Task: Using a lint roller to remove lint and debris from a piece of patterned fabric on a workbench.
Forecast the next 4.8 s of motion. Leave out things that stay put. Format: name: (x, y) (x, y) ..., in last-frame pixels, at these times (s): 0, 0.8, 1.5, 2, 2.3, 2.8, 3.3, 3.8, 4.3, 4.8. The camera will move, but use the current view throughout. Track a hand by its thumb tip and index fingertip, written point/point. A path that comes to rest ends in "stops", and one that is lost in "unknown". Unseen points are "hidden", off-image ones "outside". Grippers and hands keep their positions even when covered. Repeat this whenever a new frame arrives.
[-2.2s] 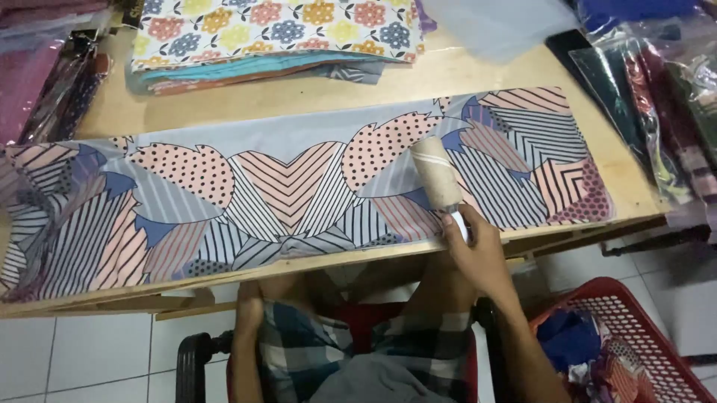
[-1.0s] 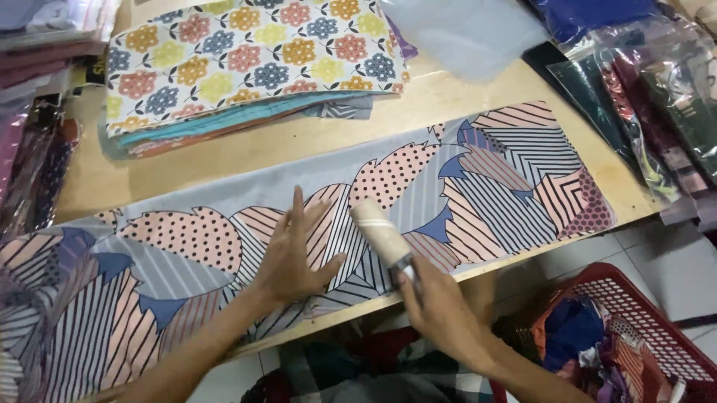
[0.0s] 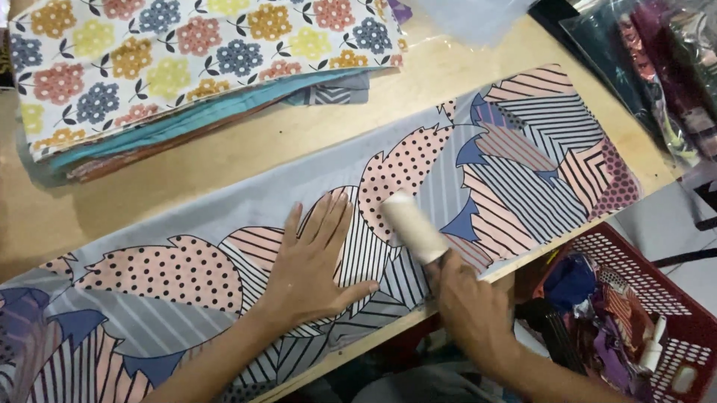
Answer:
lint roller: (418, 233) (591, 166) (453, 250) (430, 269) (499, 222) (602, 180) (636, 178) (424, 281) (463, 243) (567, 183)
left hand: (382, 286)/(350, 203) (383, 287)/(358, 209) (389, 319)/(378, 240) (392, 317)/(377, 227) (395, 315)/(379, 222) (397, 314)/(382, 224) (391, 319)/(383, 237) (392, 316)/(380, 233) (395, 314)/(377, 221) (396, 314)/(380, 222)
right hand: (430, 273)/(449, 277) (593, 195)/(605, 213) (480, 295)/(486, 287) (446, 311)/(464, 310) (515, 261)/(524, 271) (608, 212)/(615, 235) (637, 215)/(639, 231) (442, 322)/(461, 320) (483, 286)/(497, 287) (573, 219)/(589, 231)

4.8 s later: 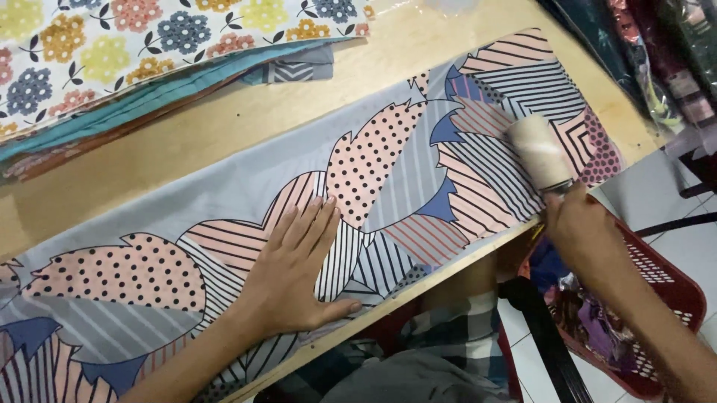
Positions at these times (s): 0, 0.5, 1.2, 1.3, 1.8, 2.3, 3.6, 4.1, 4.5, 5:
lint roller: (543, 158) (603, 146) (432, 243) (462, 221) (617, 160) (611, 165) (551, 140) (605, 134) (458, 237) (450, 239)
left hand: (364, 305)/(341, 210) (362, 311)/(339, 221) (362, 309)/(337, 214) (363, 308)/(336, 213) (363, 305)/(343, 214) (363, 310)/(340, 229) (347, 268)/(315, 181) (347, 273)/(319, 193) (363, 295)/(360, 221) (363, 288)/(356, 212)
right hand: (549, 196)/(566, 207) (602, 189)/(610, 195) (456, 286)/(474, 284) (476, 261)/(495, 271) (610, 198)/(626, 205) (607, 207)/(610, 217) (559, 180)/(578, 187) (604, 181)/(611, 193) (485, 295)/(480, 277) (478, 279)/(487, 265)

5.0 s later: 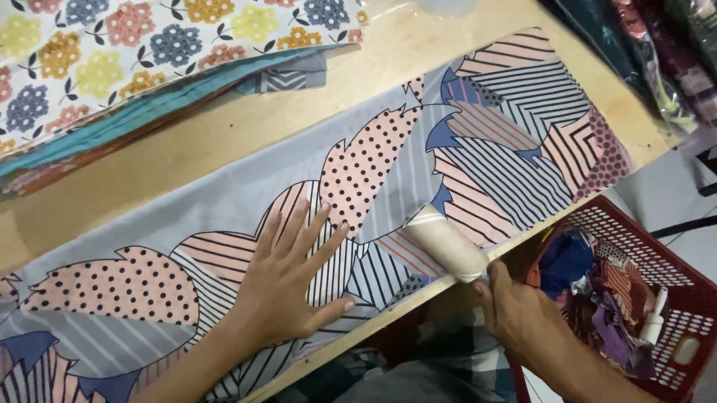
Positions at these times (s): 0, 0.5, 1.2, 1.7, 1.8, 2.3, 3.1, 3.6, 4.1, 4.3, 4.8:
lint roller: (450, 247) (523, 181) (632, 138) (402, 184) (409, 172) (476, 80) (478, 71) (289, 200) (342, 148) (374, 124) (453, 71)
left hand: (357, 302)/(348, 223) (363, 297)/(358, 216) (360, 321)/(354, 232) (320, 257)/(282, 190) (322, 259)/(281, 191) (322, 244)/(280, 177) (306, 248)/(266, 181) (297, 255)/(249, 185) (298, 251)/(248, 180) (300, 245)/(248, 176) (305, 236)/(254, 169)
right hand: (480, 289)/(489, 274) (545, 220)/(557, 232) (638, 173)/(646, 200) (438, 213)/(456, 208) (443, 203)/(463, 199) (487, 115)/(516, 129) (486, 128)/(502, 132) (317, 237)/(342, 234) (361, 193)/(386, 199) (391, 163)/(416, 170) (462, 116)/(487, 124)

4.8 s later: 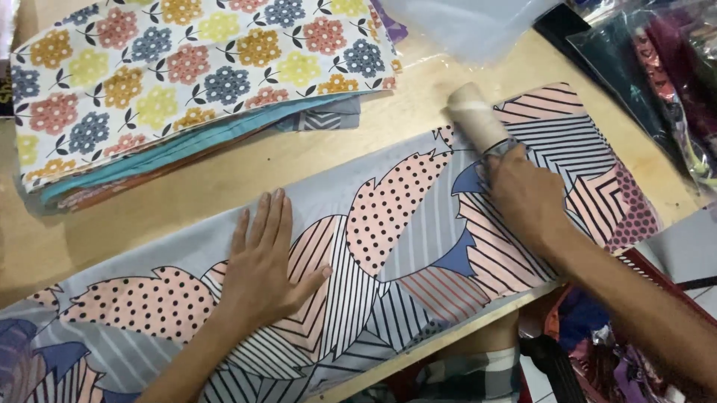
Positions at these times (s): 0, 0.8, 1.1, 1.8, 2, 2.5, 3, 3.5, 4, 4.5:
lint roller: (481, 122) (581, 90) (429, 164) (311, 238) (340, 214) (488, 138) (573, 119) (479, 208) (360, 340) (385, 315)
left hand: (331, 272)/(289, 204) (327, 275)/(286, 206) (326, 298)/(271, 214) (326, 304)/(265, 210) (327, 296)/(278, 212) (330, 293)/(281, 211) (329, 293)/(276, 211) (347, 357)/(310, 246) outside/(326, 269) (352, 386)/(334, 266)
right hand: (488, 164)/(512, 173) (586, 116)/(607, 132) (453, 231)/(469, 220) (332, 276)/(355, 283) (358, 258)/(376, 267) (492, 173)/(513, 188) (576, 150)/(602, 155) (492, 259)/(500, 268) (385, 402)/(384, 395) (401, 370)/(416, 371)

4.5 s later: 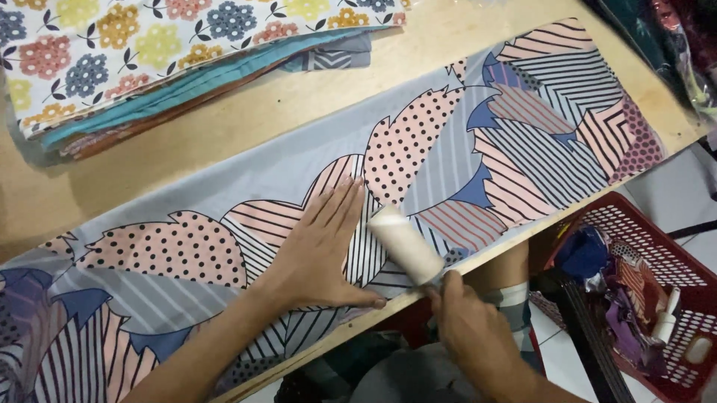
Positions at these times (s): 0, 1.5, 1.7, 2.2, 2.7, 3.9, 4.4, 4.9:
lint roller: (409, 249) (676, 144) (563, 174) (390, 272) (412, 250) (666, 138) (395, 286) (471, 217)
left hand: (388, 306)/(365, 192) (392, 310)/(375, 201) (390, 313)/(375, 205) (386, 312)/(364, 197) (389, 305)/(363, 189) (387, 309)/(370, 205) (386, 311)/(371, 199) (388, 307)/(372, 194)
right hand: (429, 296)/(442, 299) (672, 183)/(679, 193) (566, 229)/(579, 226) (410, 326)/(413, 313) (437, 294)/(451, 297) (658, 188)/(665, 190) (420, 332)/(428, 329) (491, 262)/(502, 275)

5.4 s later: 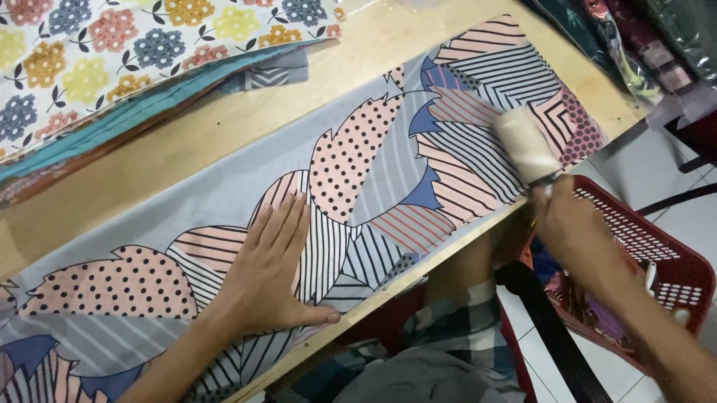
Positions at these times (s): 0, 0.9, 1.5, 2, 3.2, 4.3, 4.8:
lint roller: (529, 150) (413, 223) (360, 245) (399, 202) (573, 126) (418, 238) (499, 168)
right hand: (539, 192)/(552, 201) (451, 272)/(452, 257) (387, 292)/(405, 271) (420, 244)/(435, 255) (574, 166)/(590, 180) (441, 282)/(468, 236) (514, 207)/(527, 215)

